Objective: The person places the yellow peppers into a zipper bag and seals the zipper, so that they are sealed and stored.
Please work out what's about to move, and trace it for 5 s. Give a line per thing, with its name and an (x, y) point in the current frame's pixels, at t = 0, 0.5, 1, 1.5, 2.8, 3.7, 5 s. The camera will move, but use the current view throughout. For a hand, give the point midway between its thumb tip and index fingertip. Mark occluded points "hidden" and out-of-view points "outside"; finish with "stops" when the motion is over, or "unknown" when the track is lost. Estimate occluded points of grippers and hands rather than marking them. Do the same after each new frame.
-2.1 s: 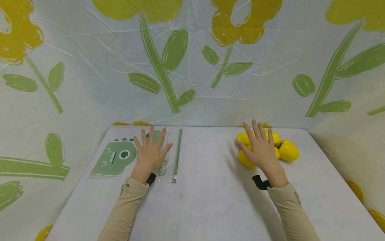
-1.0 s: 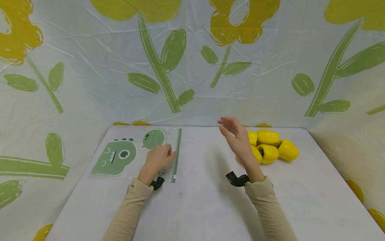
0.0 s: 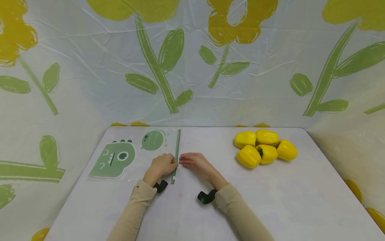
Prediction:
clear zipper bag with green dinosaur print: (137, 155) (136, 154) (138, 154) (139, 154) (144, 152) stops
left hand: (174, 166) (174, 165) (176, 164) (177, 164) (179, 169) (180, 164) (179, 160)

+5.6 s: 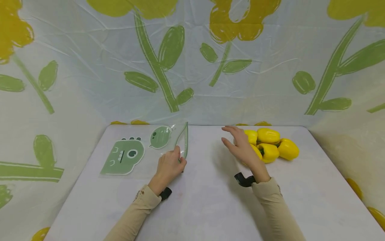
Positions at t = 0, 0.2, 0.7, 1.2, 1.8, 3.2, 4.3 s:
yellow bell pepper: (255, 153) (255, 153) (255, 153) (245, 156) (235, 144) (189, 138) (182, 138)
right hand: (224, 135) (240, 131) (247, 147) (244, 153) (233, 138) (190, 138) (184, 139)

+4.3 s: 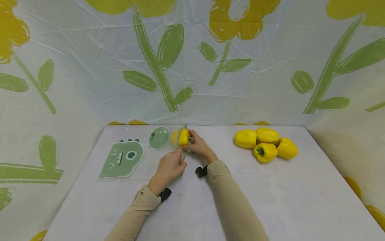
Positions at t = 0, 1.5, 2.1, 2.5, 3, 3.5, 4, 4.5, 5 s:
yellow bell pepper: (181, 138) (175, 137) (174, 138) (170, 135) stops
yellow bell pepper: (245, 139) (245, 139) (245, 139) (245, 139) (245, 139) (245, 138) (244, 138) (241, 128) (218, 130)
right hand: (184, 139) (182, 138) (182, 138) (190, 135) (237, 124) (248, 138) (248, 138) (245, 128) (222, 130)

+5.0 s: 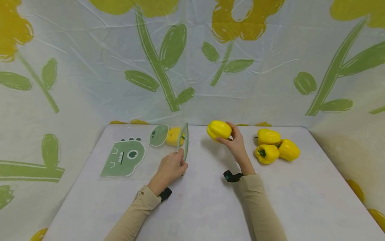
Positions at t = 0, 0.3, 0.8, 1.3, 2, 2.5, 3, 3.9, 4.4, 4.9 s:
yellow bell pepper: (219, 131) (200, 137) (194, 136) (193, 138) (190, 139) (189, 138) (186, 138) (179, 138) (176, 138) (173, 138)
right hand: (224, 130) (205, 136) (197, 134) (195, 136) (193, 138) (191, 137) (187, 136) (183, 137) (182, 139) (181, 139)

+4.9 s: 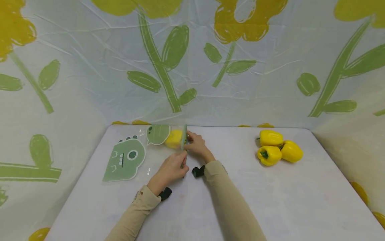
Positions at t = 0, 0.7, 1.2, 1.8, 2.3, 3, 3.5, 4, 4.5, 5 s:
yellow bell pepper: (269, 155) (269, 155) (269, 155) (269, 155) (269, 155) (269, 155) (268, 155) (267, 156) (266, 155) (260, 146)
right hand: (183, 140) (182, 142) (185, 141) (191, 138) (198, 137) (249, 132) (269, 151) (269, 156) (267, 156) (263, 143)

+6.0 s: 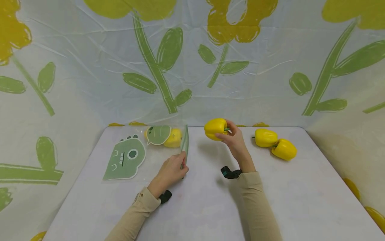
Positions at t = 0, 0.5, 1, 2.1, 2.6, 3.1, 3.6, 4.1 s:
yellow bell pepper: (216, 129) (195, 143) (186, 149) (182, 150) (181, 151) (178, 150) (174, 149) (174, 149)
right hand: (219, 128) (199, 142) (189, 150) (194, 151) (193, 150) (192, 151) stops

